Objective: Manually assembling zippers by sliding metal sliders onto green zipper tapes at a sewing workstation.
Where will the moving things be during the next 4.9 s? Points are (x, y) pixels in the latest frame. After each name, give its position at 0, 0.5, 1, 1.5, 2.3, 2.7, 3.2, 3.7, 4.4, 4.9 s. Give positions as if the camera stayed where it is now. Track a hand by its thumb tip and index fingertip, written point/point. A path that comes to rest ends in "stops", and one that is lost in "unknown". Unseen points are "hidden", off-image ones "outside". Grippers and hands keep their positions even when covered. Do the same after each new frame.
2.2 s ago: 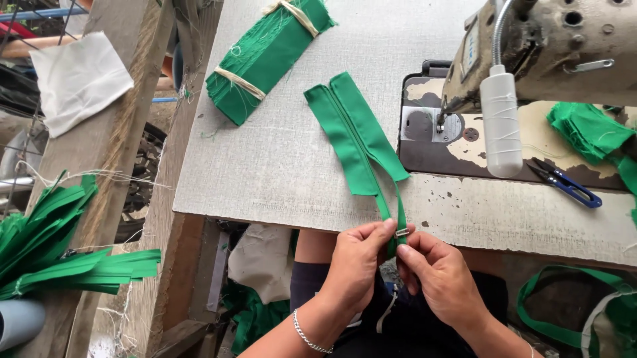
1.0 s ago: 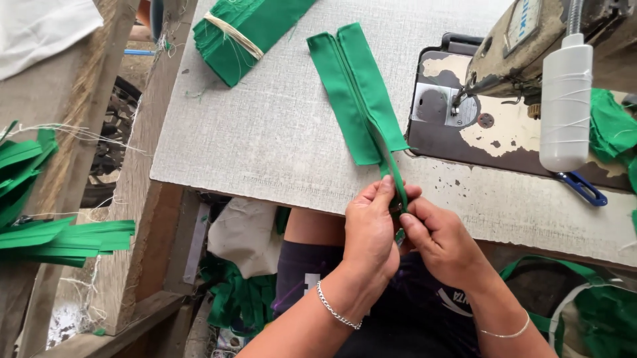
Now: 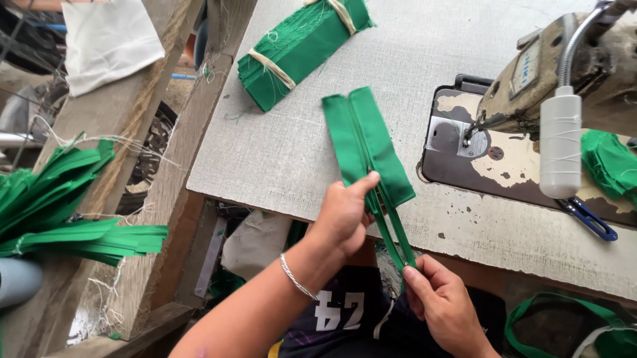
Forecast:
green zipper with fabric side panels: (370, 164) (377, 154) (380, 153) (372, 152) (367, 150) (367, 151) (366, 141) (360, 139) stops
small metal zipper slider: hidden hidden (404, 248) (387, 250) (378, 245) (374, 248) hidden hidden hidden hidden
left hand: (379, 171)/(377, 172) (374, 121)/(369, 124) (374, 177)/(372, 178) (388, 260)/(391, 266) (374, 251)/(381, 261) (370, 250)/(380, 254) (369, 242)/(375, 254) (366, 236)/(370, 261) (365, 239)/(356, 265) (359, 242)/(363, 262)
right hand: (407, 269)/(410, 286) (409, 258)/(410, 275) (404, 253)/(399, 267) (396, 257)/(384, 265) (385, 261)/(392, 248) (383, 252)/(376, 243) (386, 236)/(382, 242) (367, 228)/(366, 230) (361, 207)/(366, 203) (363, 195)/(375, 203)

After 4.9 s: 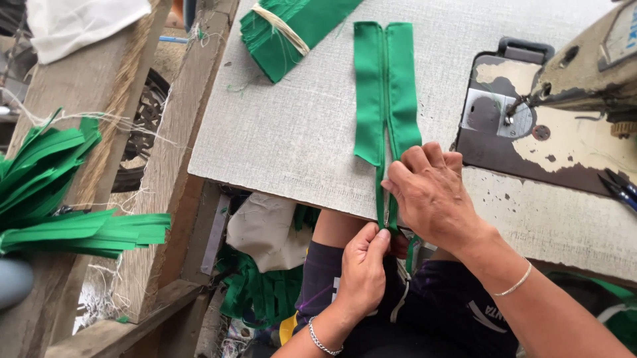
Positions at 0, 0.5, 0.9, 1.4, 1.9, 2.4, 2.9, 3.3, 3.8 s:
green zipper with fabric side panels: (387, 115) (383, 116) (383, 115) (381, 116) (381, 121) (384, 124) (402, 144) (402, 153) (409, 180)
small metal zipper slider: hidden hidden hidden (387, 227) (385, 231) (394, 187) (402, 146) (402, 141) (407, 173)
left hand: (385, 231)/(390, 253) (390, 232)/(397, 252) (400, 235)/(406, 242) (384, 234)/(391, 255) (384, 238)/(387, 254) (391, 242)/(386, 264) (401, 263)/(394, 288) (404, 274)/(402, 284) (395, 173)/(399, 151)
right hand: (389, 178)/(402, 187) (389, 178)/(402, 189) (397, 218)/(395, 201) (384, 160)/(367, 125) (393, 234)/(388, 226) (400, 233)/(394, 232) (407, 141)/(411, 148) (405, 135)/(409, 139) (414, 176)/(409, 180)

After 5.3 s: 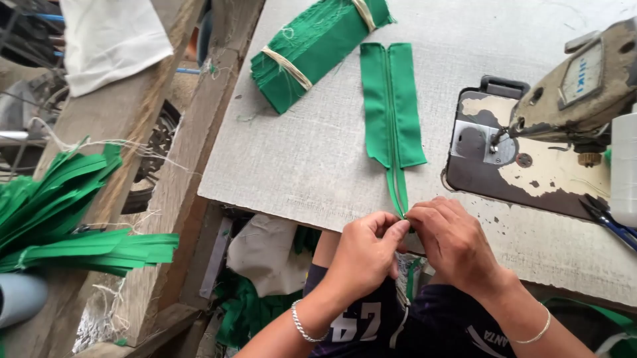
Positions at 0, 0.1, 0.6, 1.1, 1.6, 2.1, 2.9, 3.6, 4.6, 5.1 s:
green zipper with fabric side panels: (392, 125) (392, 123) (393, 130) (390, 124) (389, 122) (388, 123) (390, 118) (393, 138) (407, 177) (413, 184)
small metal zipper slider: (404, 218) hidden hidden hidden hidden hidden hidden (396, 235) (408, 156) (412, 163)
left hand: (407, 225)/(405, 241) (403, 224)/(406, 237) (403, 225)/(392, 244) (401, 219)/(398, 232) (402, 218)/(399, 231) (401, 222)/(400, 231) (404, 220)/(396, 230) (394, 239)/(398, 245) (407, 289)/(402, 305) (388, 210)/(384, 216)
right hand: (413, 218)/(409, 217) (412, 221)/(410, 214) (404, 218)/(419, 236) (407, 209)/(415, 232) (407, 209)/(405, 231) (403, 211)/(406, 230) (411, 219)/(403, 227) (411, 242)/(414, 238) (417, 152)/(424, 157) (419, 162)/(419, 158)

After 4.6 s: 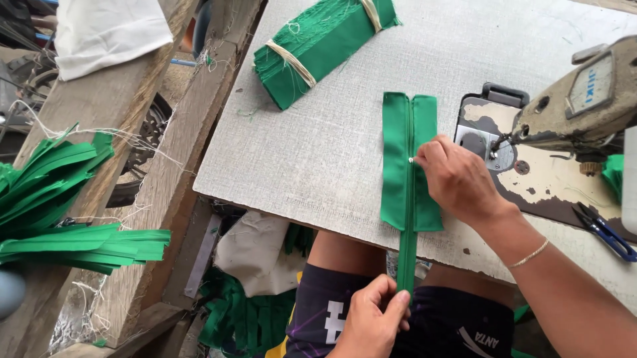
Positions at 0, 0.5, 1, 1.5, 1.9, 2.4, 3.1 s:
green zipper with fabric side panels: (410, 181) (415, 188) (402, 143) (403, 138) (397, 142) (366, 170) (363, 170)
small metal zipper slider: (411, 160) (415, 167) (419, 184) (423, 204) (428, 222) (453, 225) hidden
left hand: (407, 293)/(401, 309) (394, 213)/(390, 218) (385, 124)/(404, 105) (391, 119)/(405, 101) (403, 233)/(414, 205) (444, 243)/(444, 230) (433, 214)/(429, 212)
right hand: (420, 156)/(428, 162) (422, 166)/(422, 162) (424, 224)/(422, 221) (434, 237)/(426, 234) (454, 203)/(439, 197) (465, 241)/(461, 231) (455, 259)/(455, 237)

